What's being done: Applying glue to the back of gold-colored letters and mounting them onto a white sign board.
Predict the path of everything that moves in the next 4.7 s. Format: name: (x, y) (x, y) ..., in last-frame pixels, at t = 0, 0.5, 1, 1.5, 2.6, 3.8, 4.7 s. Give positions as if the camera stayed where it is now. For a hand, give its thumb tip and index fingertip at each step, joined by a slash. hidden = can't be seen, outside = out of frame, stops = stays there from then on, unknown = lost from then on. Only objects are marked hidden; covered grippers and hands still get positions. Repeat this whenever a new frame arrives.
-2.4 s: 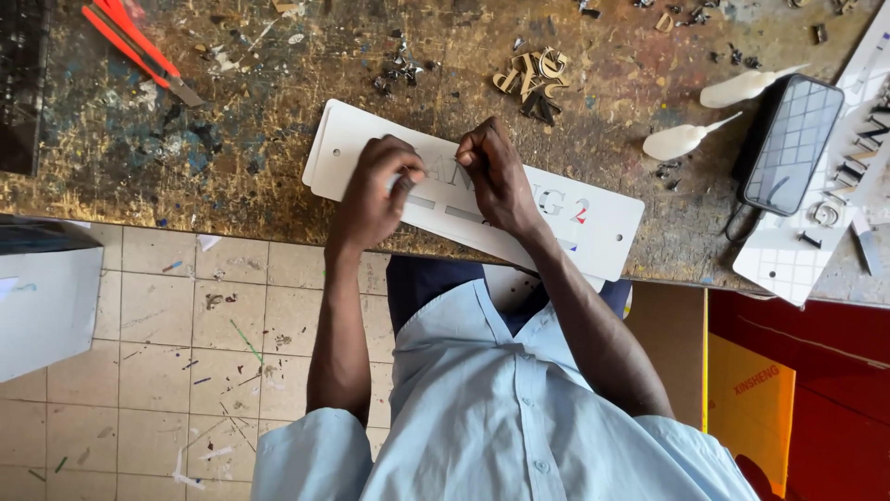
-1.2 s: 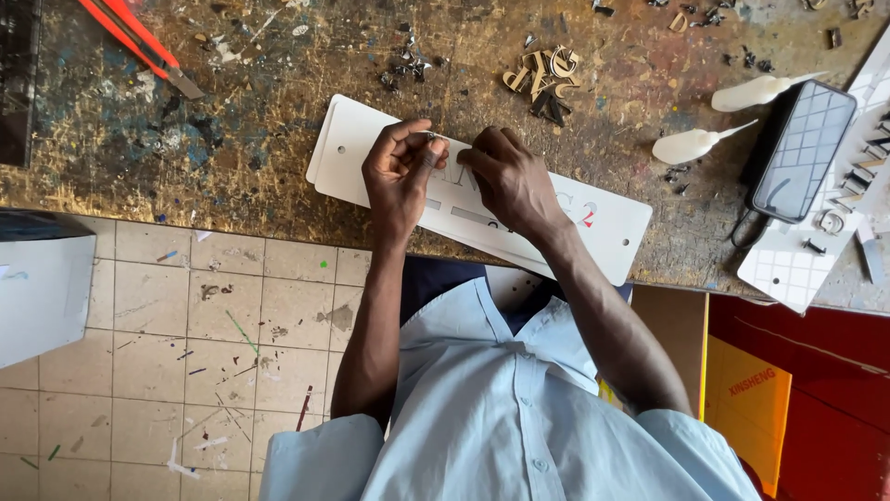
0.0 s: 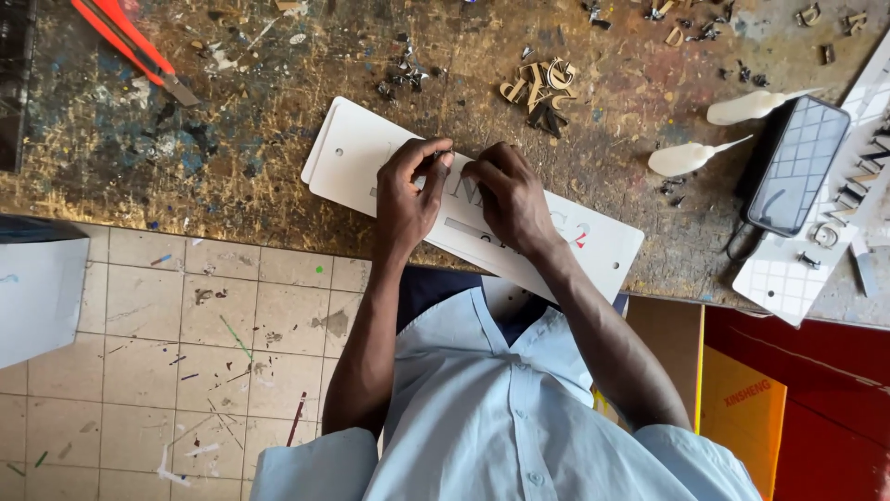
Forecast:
left hand: (447, 153)/(453, 140) (464, 179)/(468, 173) (457, 181)/(461, 186) (435, 166)/(439, 169) (429, 165)/(431, 168) (451, 114)/(446, 75) (440, 114)/(427, 76)
right hand: (477, 169)/(462, 178) (496, 155)/(485, 160) (492, 150)/(482, 153) (478, 177)/(469, 168) (464, 186)/(464, 186) (505, 185)/(495, 172) (505, 186)/(495, 174)

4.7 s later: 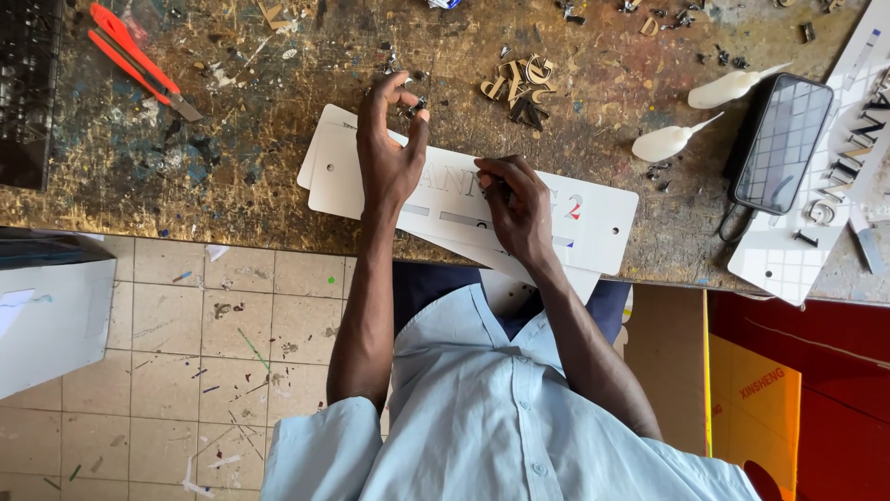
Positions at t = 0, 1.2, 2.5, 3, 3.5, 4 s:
left hand: (421, 112)/(405, 77) (422, 174)/(434, 156) (458, 185)/(457, 150) (461, 181)/(464, 159) (477, 183)/(478, 188) (467, 152)/(472, 159)
right hand: (486, 176)/(476, 165) (502, 169)/(496, 165) (490, 172)/(476, 174) (491, 173)/(478, 179) (506, 155)/(492, 158) (506, 157)/(495, 156)

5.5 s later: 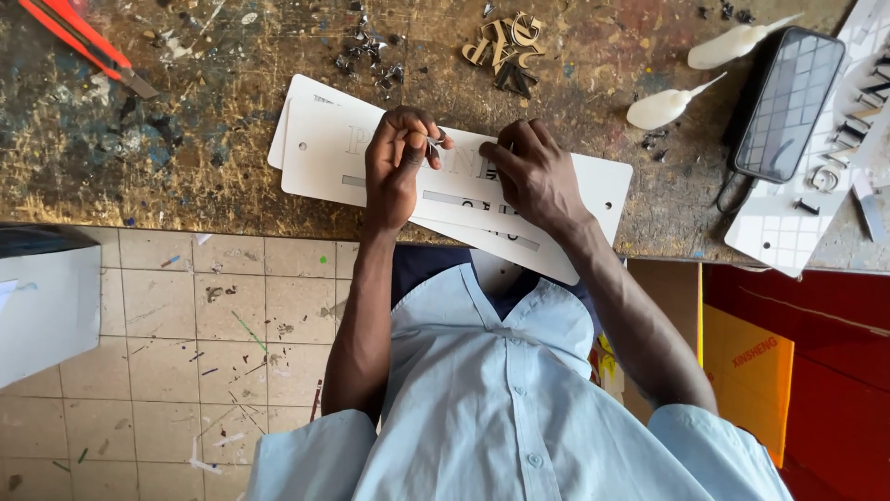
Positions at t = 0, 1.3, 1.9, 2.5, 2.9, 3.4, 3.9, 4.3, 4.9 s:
small scrap of shiny black film: (434, 145) (449, 146) (487, 156) (479, 133) stops
left hand: (418, 136)/(423, 134) (438, 138)/(441, 136) (481, 147)/(486, 144) (468, 125)/(461, 106) (470, 128)/(477, 119) stops
right hand: (499, 149)/(485, 154) (503, 164)/(496, 169) (513, 143)/(506, 147) (505, 152)/(499, 154) (509, 156)/(497, 162) (504, 165)/(498, 169) (507, 167)/(497, 171) (507, 162)/(497, 167) (499, 157)/(495, 160)

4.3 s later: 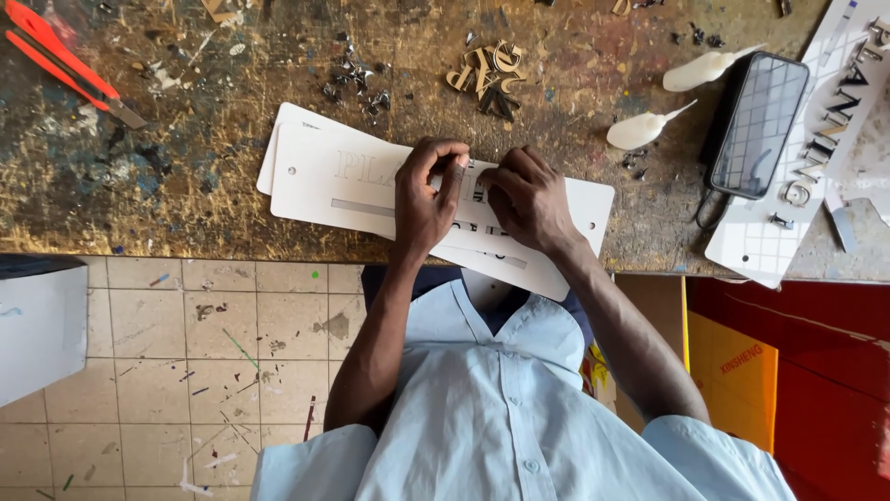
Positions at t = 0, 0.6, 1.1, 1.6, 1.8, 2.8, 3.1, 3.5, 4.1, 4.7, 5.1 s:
small scrap of shiny black film: (467, 161) (469, 162) (489, 169) (469, 165) (460, 163) (395, 70) stops
left hand: (461, 155)/(467, 148) (462, 154)/(468, 148) (485, 174)/(491, 165) (465, 165)/(468, 159) (460, 152)/(466, 144) (447, 155)/(465, 141) (454, 163)/(469, 141) (440, 178)/(449, 112) (473, 179)/(484, 160) (487, 195)/(492, 192) (490, 149)/(490, 158)
right hand: (494, 184)/(485, 188) (487, 178)/(483, 181) (503, 167)/(502, 169) (492, 173)/(484, 176) (494, 175)/(486, 171) (503, 174)/(493, 174) (499, 180)/(488, 182) (503, 181)/(489, 180) (505, 185)/(490, 186) (523, 170)/(515, 170) (525, 171)/(519, 169)

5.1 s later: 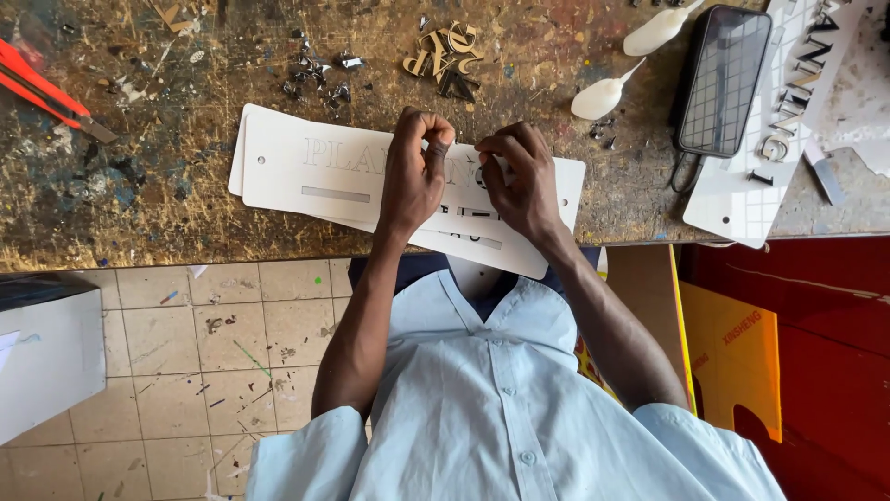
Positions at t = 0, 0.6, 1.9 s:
right hand: (485, 150)/(477, 148) (460, 175)/(459, 170) (455, 181)/(455, 185)

